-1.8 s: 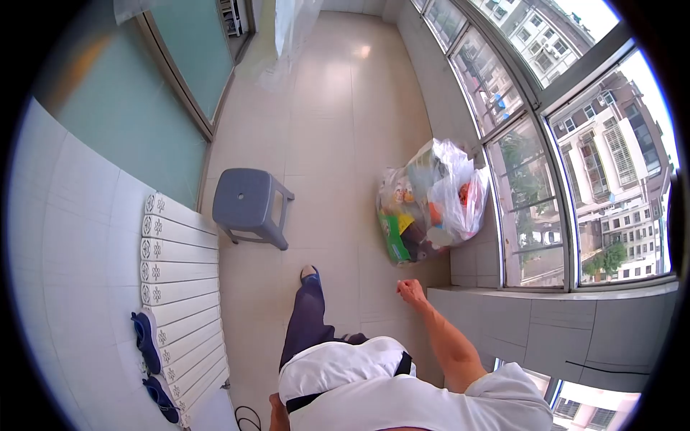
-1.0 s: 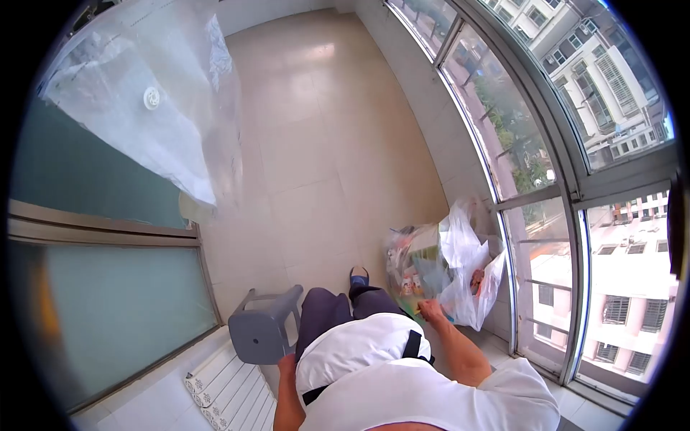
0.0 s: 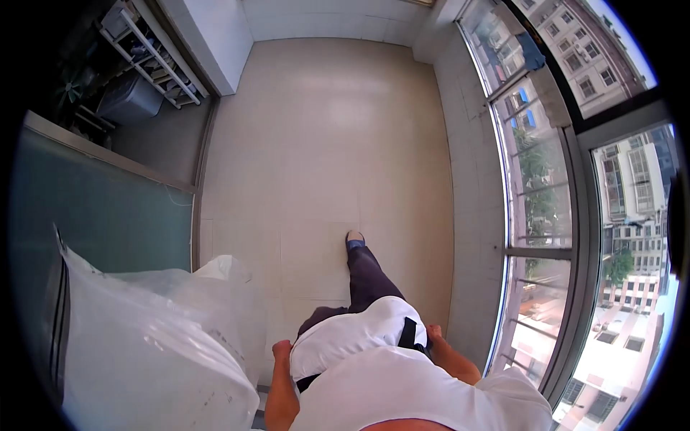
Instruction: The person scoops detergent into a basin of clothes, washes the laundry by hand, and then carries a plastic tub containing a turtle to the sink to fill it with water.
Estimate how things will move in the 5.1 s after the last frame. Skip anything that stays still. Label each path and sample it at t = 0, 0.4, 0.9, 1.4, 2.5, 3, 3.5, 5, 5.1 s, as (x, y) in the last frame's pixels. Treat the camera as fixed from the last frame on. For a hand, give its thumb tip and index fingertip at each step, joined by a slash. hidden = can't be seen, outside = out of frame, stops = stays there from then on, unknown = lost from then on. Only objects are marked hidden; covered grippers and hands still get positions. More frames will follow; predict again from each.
left hand: (288, 345)/(288, 344) (302, 306)/(304, 308) (232, 222)/(233, 222) (191, 176)/(194, 176) (104, 184)/(106, 184) (98, 191)/(100, 190) (68, 233)/(70, 232) (40, 231)/(42, 231) (40, 230)/(42, 229)
right hand: (421, 327)/(422, 332) (369, 112)/(370, 118) (316, 117)/(319, 122) (228, 67)/(233, 69) (133, 102)/(134, 101) (55, 152)/(56, 153) (39, 176)/(40, 177) (55, 184)/(56, 184) (52, 186)/(53, 185)

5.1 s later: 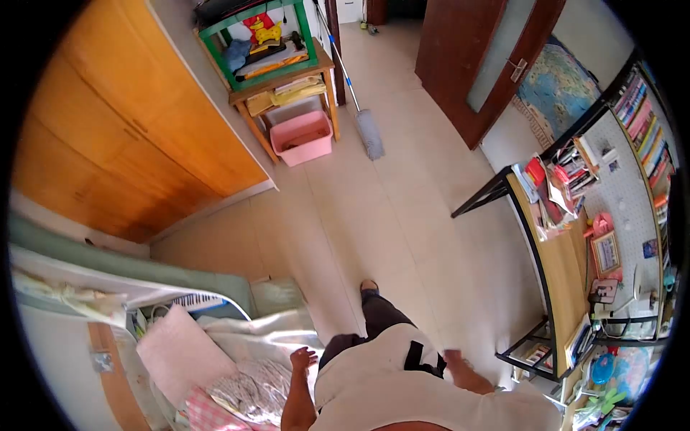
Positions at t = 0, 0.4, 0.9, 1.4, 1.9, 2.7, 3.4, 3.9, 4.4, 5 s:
pink plastic tub with turtle: (302, 138) (302, 138) (302, 138) (302, 138) (304, 140) (314, 156) (315, 161) (330, 147) (351, 112) (392, 168)
left hand: (304, 346)/(308, 344) (276, 287)/(277, 286) (271, 169)/(275, 172) (299, 147)/(300, 151) (305, 147)/(304, 148) (316, 169)/(316, 169) (283, 163)/(277, 169) (295, 138)/(291, 144) (324, 86)/(321, 93) (387, 101)/(386, 104)
right hand: (438, 356)/(441, 355) (402, 184)/(400, 187) (394, 239)/(395, 242) (381, 183)/(381, 188) (365, 200)/(364, 205) (348, 152)/(351, 153) (341, 152)/(344, 153) (360, 151)/(362, 155) (385, 143)/(382, 150) (399, 223)/(397, 230)

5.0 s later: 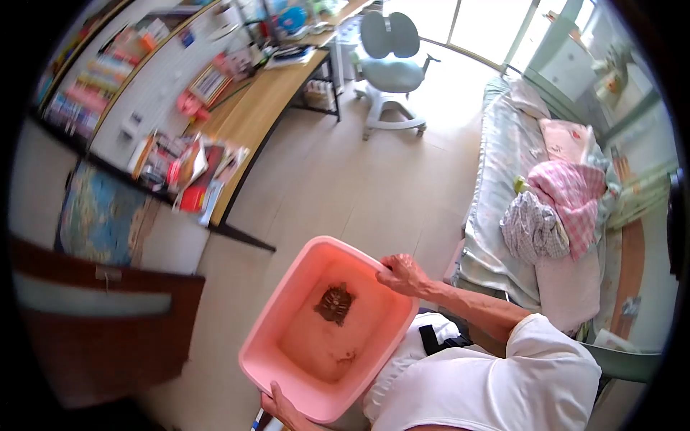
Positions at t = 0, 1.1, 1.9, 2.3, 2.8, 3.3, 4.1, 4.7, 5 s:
pink plastic tub with turtle: (329, 326) (462, 67) (485, 18) (477, 7) outside outside outside outside outside
left hand: (273, 384)/(273, 382) (388, 68)/(385, 71) (445, 19)/(443, 20) (447, 9)/(446, 10) outside outside outside outside outside
right hand: (380, 276)/(382, 273) (502, 91)/(501, 97) (513, 42)/(513, 46) (504, 28)/(504, 30) (484, 8)/(484, 10) outside outside outside outside

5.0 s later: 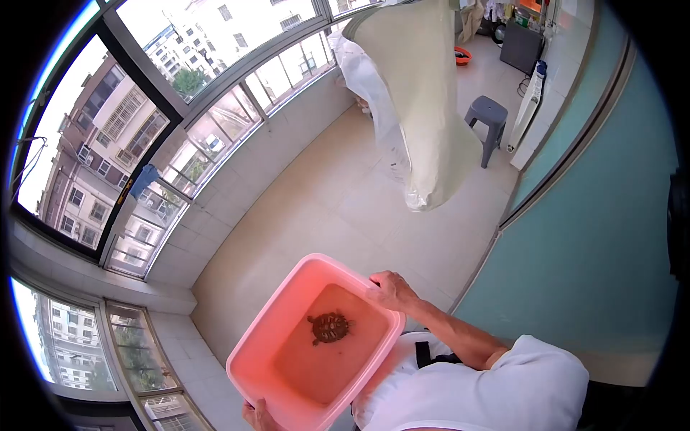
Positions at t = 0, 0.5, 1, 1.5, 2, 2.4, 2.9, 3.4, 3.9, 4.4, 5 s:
pink plastic tub with turtle: (317, 343) (269, 230) (281, 137) (308, 77) (360, 47) (404, 36) (439, 27) (464, 24) (476, 20) (479, 17) (471, 13)
left hand: (263, 401)/(258, 397) (210, 258)/(212, 257) (230, 152)/(232, 151) (266, 82)/(267, 82) (327, 45)/(328, 46) (373, 31)/(375, 33) (417, 19)/(417, 21) (442, 17)/(443, 19) (458, 13)/(458, 14) (461, 11)/(461, 12) (456, 10)/(455, 11)
right hand: (368, 292)/(376, 291) (330, 204)/(341, 210) (331, 124)/(338, 131) (348, 74)/(353, 81) (394, 52)/(396, 57) (434, 43)/(436, 47) (466, 37)/(466, 40) (487, 32)/(487, 34) (497, 28)/(497, 29) (496, 22)/(497, 24) (483, 14)/(485, 16)

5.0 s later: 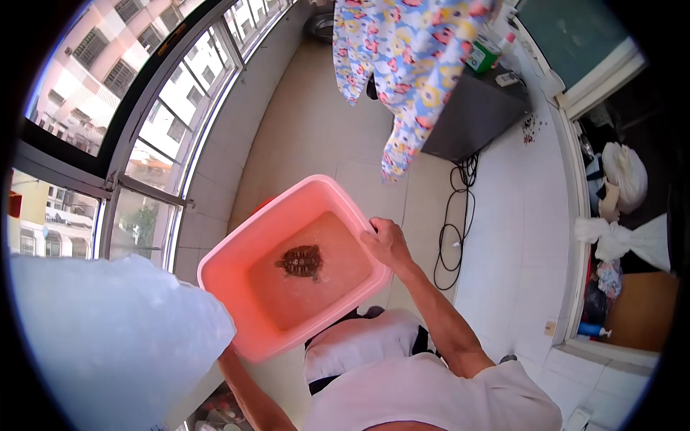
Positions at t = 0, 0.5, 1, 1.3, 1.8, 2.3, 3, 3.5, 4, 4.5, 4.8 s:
pink plastic tub with turtle: (294, 266) (252, 145) (263, 102) (273, 84) (278, 66) (315, 30) (368, 14) (406, 8) (437, 16) (462, 32) (474, 44)
left hand: (221, 302)/(222, 299) (196, 208)/(198, 210) (207, 143)/(207, 145) (216, 107)/(217, 109) (228, 71)/(229, 76) (279, 18)/(280, 21) outside outside (438, 6)/(438, 8) (474, 28)/(474, 30) (489, 43)/(488, 45)
right hand: (364, 232)/(373, 236) (299, 102)/(310, 105) (314, 67)/(320, 72) (329, 67)/(335, 72) (331, 63)/(335, 70) (354, 46)/(353, 53) (391, 33)/(389, 39) (417, 27)/(415, 31) (434, 25)/(429, 28) (447, 34)/(443, 37) (452, 42)/(448, 44)

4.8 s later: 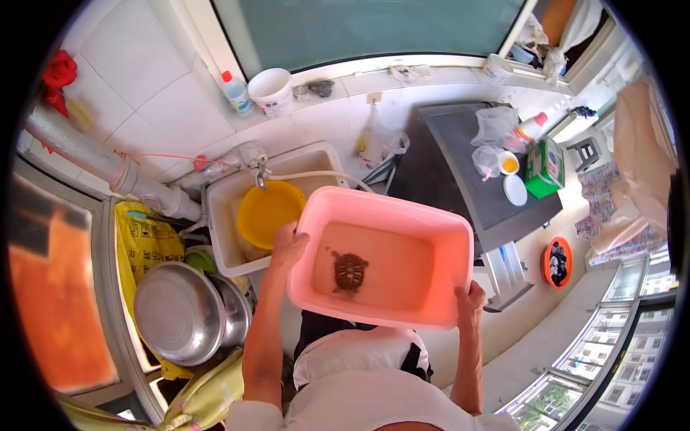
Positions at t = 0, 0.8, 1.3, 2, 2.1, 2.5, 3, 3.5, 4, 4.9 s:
pink plastic tub with turtle: (381, 259) (341, 228) (361, 245) (362, 249) (360, 249) (362, 252) (356, 243) (354, 238) stops
yellow plastic basin: (272, 213) (272, 213) (278, 221) (265, 226) stops
scrub brush with white bristles: (312, 211) (312, 211) (312, 211) (312, 211) (312, 211) (310, 210) (278, 225) (297, 116) (361, 75) (365, 76)
left hand: (305, 235)/(304, 234) (292, 194)/(291, 202) (260, 240)/(257, 243) (243, 241)/(239, 239) (249, 236)/(244, 231) (310, 218)/(308, 212) (279, 228)/(274, 226) (291, 132)/(290, 110) (352, 83)/(359, 70) (357, 84)/(352, 79)
right hand: (460, 288)/(460, 292) (417, 274)/(419, 275) (416, 274)/(420, 273) (413, 274)/(419, 275) (413, 273)/(419, 275) (415, 275)/(421, 276) (415, 275)/(420, 276) (419, 279)/(417, 280) stops

